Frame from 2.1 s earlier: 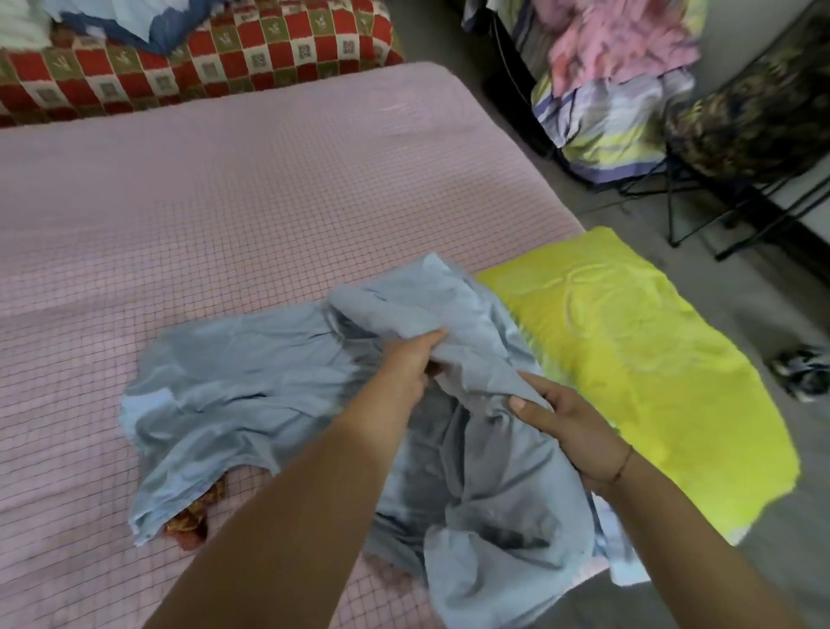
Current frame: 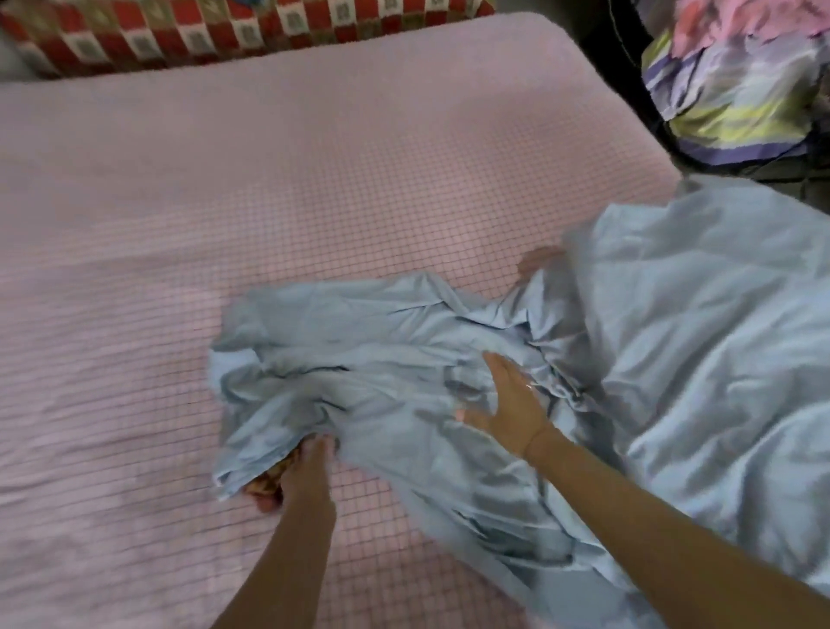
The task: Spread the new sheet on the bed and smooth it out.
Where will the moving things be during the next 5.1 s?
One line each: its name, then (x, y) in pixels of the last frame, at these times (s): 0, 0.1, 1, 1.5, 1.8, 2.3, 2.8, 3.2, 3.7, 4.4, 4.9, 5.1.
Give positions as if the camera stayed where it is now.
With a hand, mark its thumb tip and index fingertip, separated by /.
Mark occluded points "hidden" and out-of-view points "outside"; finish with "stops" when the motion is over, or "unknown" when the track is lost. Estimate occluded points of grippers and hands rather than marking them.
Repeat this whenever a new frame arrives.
light blue bed sheet: (584, 389) (584, 389) (390, 362) (374, 355) (381, 365) stops
red and gold patterned cloth: (268, 485) (268, 485) (268, 485) (276, 450) (282, 431) (294, 428) (237, 477) outside outside hidden outside outside
right hand: (454, 411)/(486, 351) (422, 388)/(451, 329) (399, 326)/(420, 283) (386, 330)/(413, 286) (340, 339)/(388, 303) (253, 411)/(276, 409) (208, 473)/(209, 458) outside outside unknown

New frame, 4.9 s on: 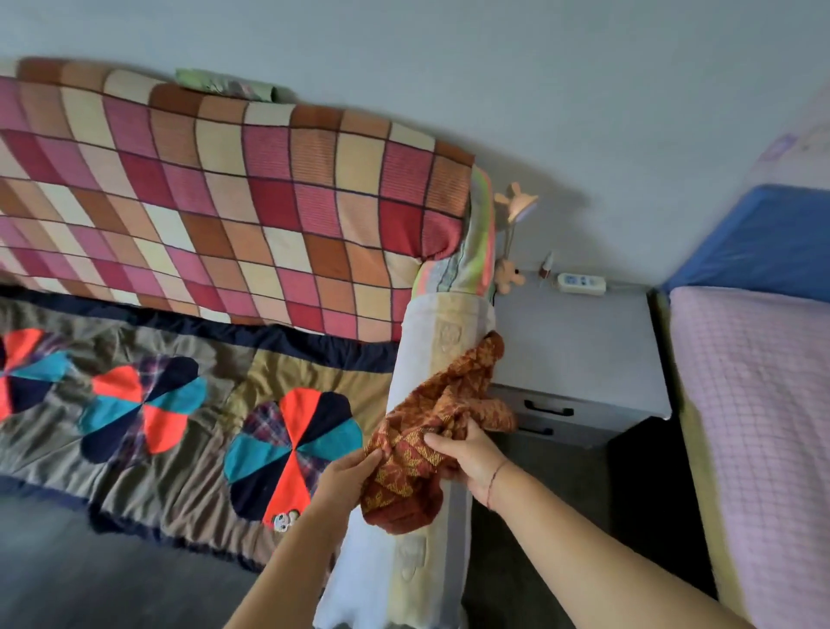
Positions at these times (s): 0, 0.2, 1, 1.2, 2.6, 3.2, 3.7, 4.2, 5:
red and gold patterned cloth: (425, 438) (408, 481) (448, 424) (448, 424) hidden hidden hidden hidden hidden
left hand: (385, 458)/(392, 460) (345, 538)/(353, 538) (571, 428)/(563, 416) (727, 486)/(711, 467) outside outside outside unknown
right hand: (414, 434)/(446, 410) (393, 509)/(423, 484) (619, 472)/(651, 452) (796, 551)/outside unknown

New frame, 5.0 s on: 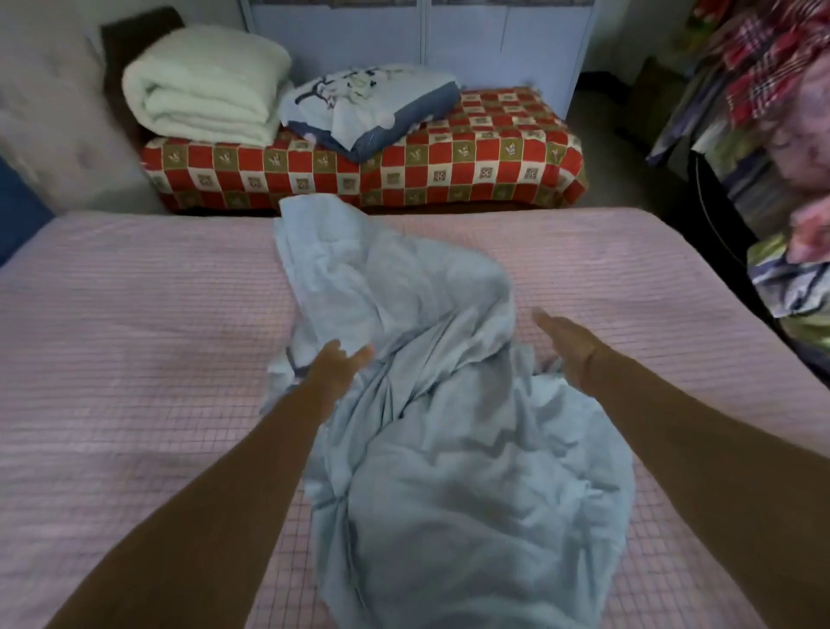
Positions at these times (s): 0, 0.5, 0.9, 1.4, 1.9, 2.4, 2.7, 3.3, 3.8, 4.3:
light blue bed sheet: (434, 409) (443, 444) (460, 474) outside hidden outside hidden outside outside outside
left hand: (374, 345)/(347, 346) (419, 490)/(388, 477) (550, 581)/(523, 592) outside unknown
right hand: (522, 298)/(537, 320) (518, 551)/(558, 523) (517, 467)/(556, 450) outside outside outside unknown

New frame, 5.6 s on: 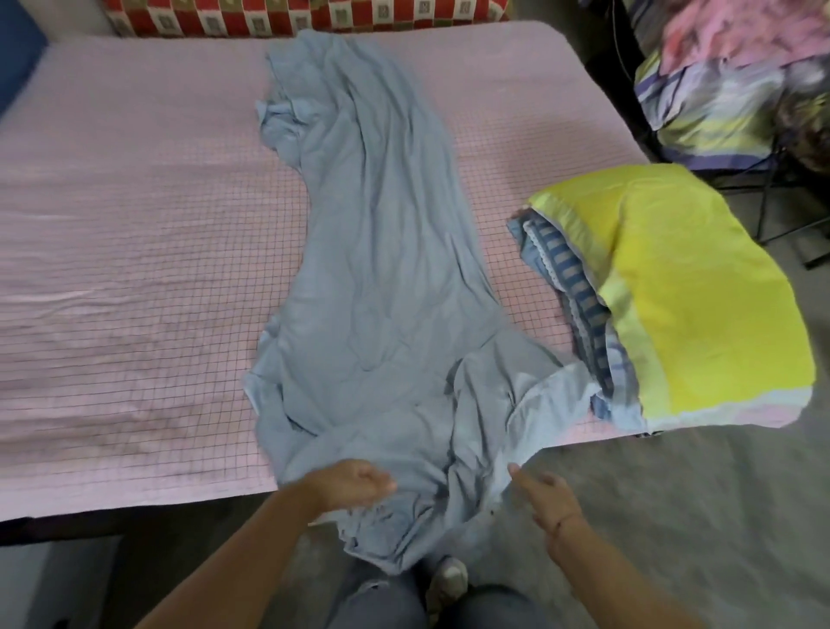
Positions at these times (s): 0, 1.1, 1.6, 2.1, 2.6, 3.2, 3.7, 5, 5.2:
light blue bed sheet: (396, 311) (377, 262) (365, 247) (358, 226) (392, 236) (390, 250) (400, 258) (442, 199) (452, 143)
left hand: (405, 488)/(391, 488) (298, 350)/(283, 365) (350, 332)/(352, 332) (413, 259)/(418, 259) (342, 333)/(316, 341) (340, 276)/(330, 297) (347, 247)/(319, 271) (438, 153)/(432, 160) (426, 60)/(422, 63)
right hand: (503, 465)/(525, 477) (382, 327)/(403, 331) (338, 310)/(357, 325) (432, 303)/(430, 316) (529, 250)/(525, 272) (483, 328)/(490, 331) (504, 380)/(527, 382) (486, 323)/(504, 331) (536, 230)/(552, 232)

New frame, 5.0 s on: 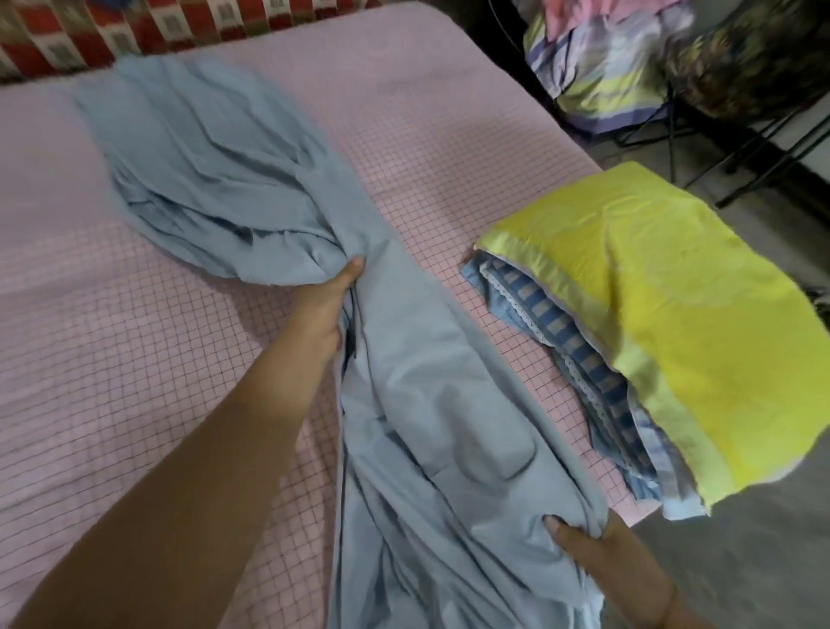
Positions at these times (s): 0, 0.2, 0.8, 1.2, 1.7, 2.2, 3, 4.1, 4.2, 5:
light blue bed sheet: (396, 331) (404, 288) hidden hidden (113, 311) (233, 399) (238, 370) (175, 183) (186, 209) (185, 257)
left hand: (366, 251)/(357, 251) (314, 141)/(306, 137) unknown
right hand: (526, 532)/(536, 494) (607, 447)/(600, 393) unknown

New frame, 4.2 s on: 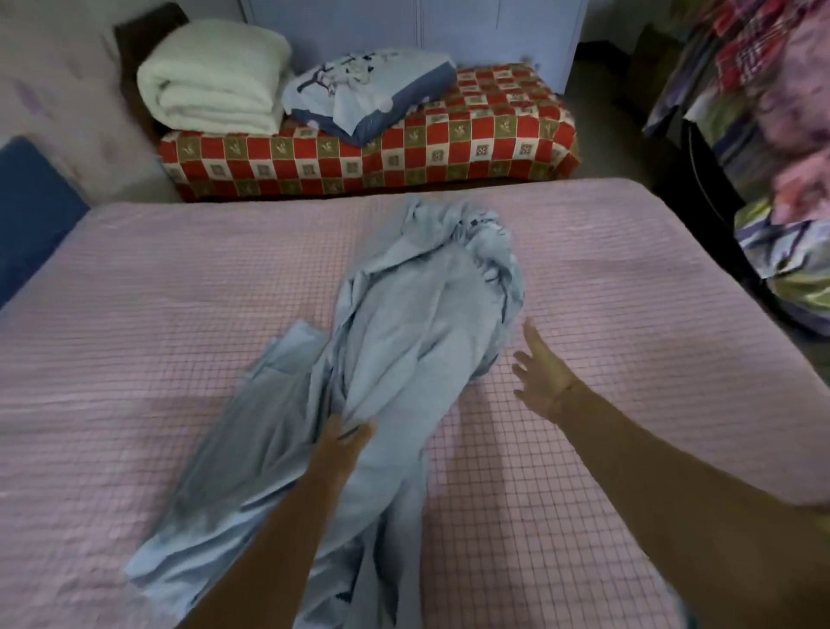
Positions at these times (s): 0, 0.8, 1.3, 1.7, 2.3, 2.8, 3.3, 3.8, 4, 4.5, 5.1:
light blue bed sheet: (370, 402) (350, 456) (343, 486) (365, 501) (404, 538) outside outside outside outside outside outside
left hand: (374, 420)/(350, 416) (257, 627)/(207, 592) outside outside/(271, 592) outside outside outside outside outside outside unknown
right hand: (526, 320)/(515, 334) outside/(331, 626) outside outside/(404, 584) outside outside outside outside outside unknown

